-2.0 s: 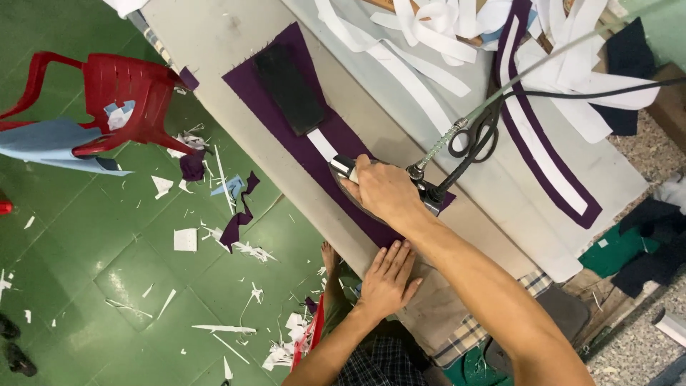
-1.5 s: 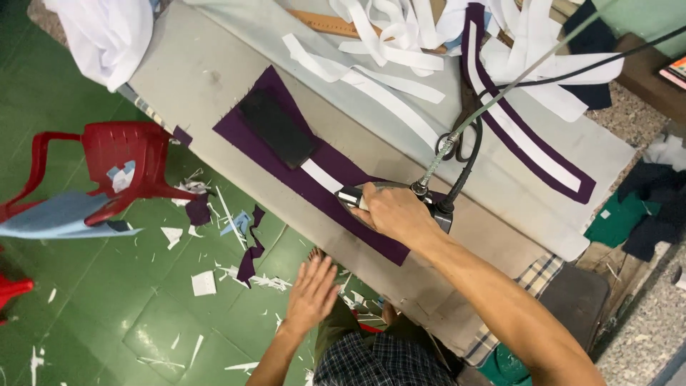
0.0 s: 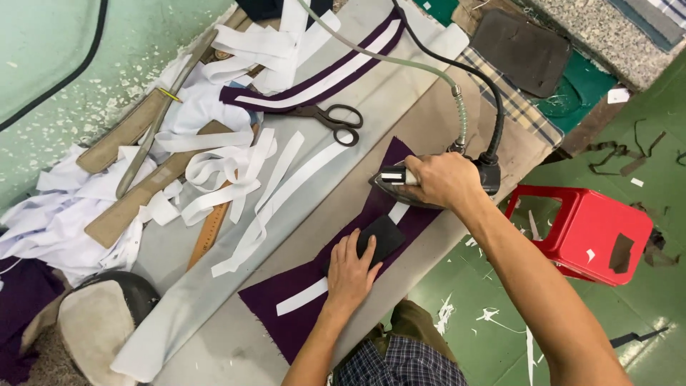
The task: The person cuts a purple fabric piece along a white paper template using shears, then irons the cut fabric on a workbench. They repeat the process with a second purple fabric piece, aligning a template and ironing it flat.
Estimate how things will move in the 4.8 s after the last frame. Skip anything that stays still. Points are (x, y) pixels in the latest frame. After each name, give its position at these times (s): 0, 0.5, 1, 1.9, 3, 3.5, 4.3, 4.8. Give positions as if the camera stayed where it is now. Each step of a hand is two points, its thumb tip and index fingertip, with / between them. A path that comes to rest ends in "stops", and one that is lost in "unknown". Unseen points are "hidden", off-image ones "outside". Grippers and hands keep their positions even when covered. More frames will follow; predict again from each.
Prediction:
steam iron: (434, 180) (433, 182) (435, 172) (398, 198) (395, 205) (405, 189) stops
black rectangular pressing block: (370, 244) (313, 287) (343, 259) (289, 329) (473, 214) (473, 179) stops
left hand: (381, 261)/(374, 238) (326, 300)/(317, 278) (362, 268)/(355, 239) (310, 304)/(280, 307) (491, 200)/(462, 190) (478, 177)/(473, 152) (496, 161)/(470, 149) (495, 161)/(471, 147)
right hand: (407, 192)/(419, 174) (403, 187)/(417, 172) (405, 190)/(415, 175) (398, 228)/(390, 206) (380, 239)/(380, 213) (394, 222)/(392, 197) (402, 218)/(389, 196) (402, 217)/(390, 190)

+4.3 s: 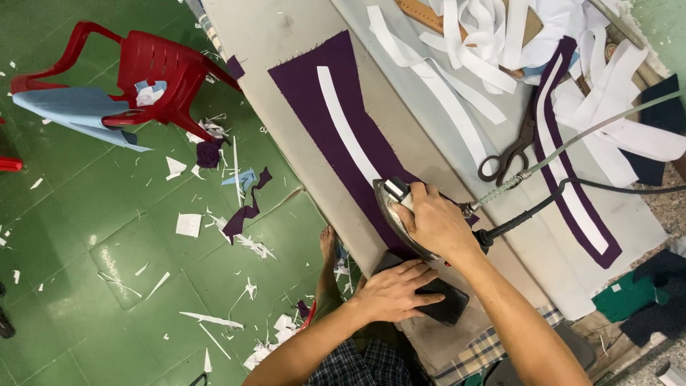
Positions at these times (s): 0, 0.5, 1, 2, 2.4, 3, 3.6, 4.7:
steam iron: (422, 220) (421, 217) (418, 216) (376, 163) (373, 161) (356, 135) (341, 101) (331, 66)
black rectangular pressing block: (422, 288) (421, 288) (420, 288) (424, 264) (419, 254) (391, 229) (359, 178) (364, 189)
left hand: (426, 318)/(444, 296) (426, 318)/(446, 296) (422, 301)/(442, 295) (419, 273)/(455, 275) (430, 271)/(445, 255) (417, 240)/(418, 247) (378, 200)/(371, 189) (374, 197)/(363, 209)
right hand: (395, 206)/(415, 200) (392, 209)/(420, 203) (393, 207)/(422, 206) (347, 149)/(373, 149) (347, 151)/(371, 150) (329, 121)/(359, 128) (316, 82)/(343, 95) (305, 46)/(332, 53)

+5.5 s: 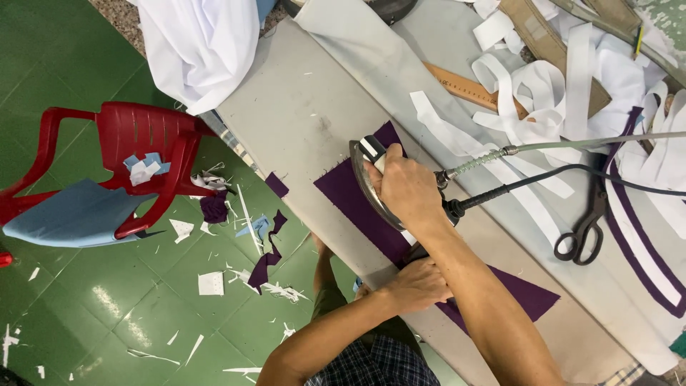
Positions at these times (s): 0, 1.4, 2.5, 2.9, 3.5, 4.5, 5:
steam iron: (397, 183) (393, 182) (447, 260) (495, 312) (529, 343) (579, 369) outside
black rectangular pressing block: (427, 268) (429, 271) (361, 164) (398, 219) (415, 247) (445, 273) (530, 338)
left hand: (452, 300)/(434, 292) (446, 290)/(446, 291) (343, 182)/(387, 164) (379, 234)/(421, 218) (397, 263)/(438, 245) (434, 295)/(466, 270) (528, 360)/(547, 335)
right hand: (366, 167)/(392, 171) (363, 166)/(386, 166) (410, 257)/(431, 254) (459, 312)/(479, 305) (498, 341)/(513, 329) (544, 366)/(557, 355) outside

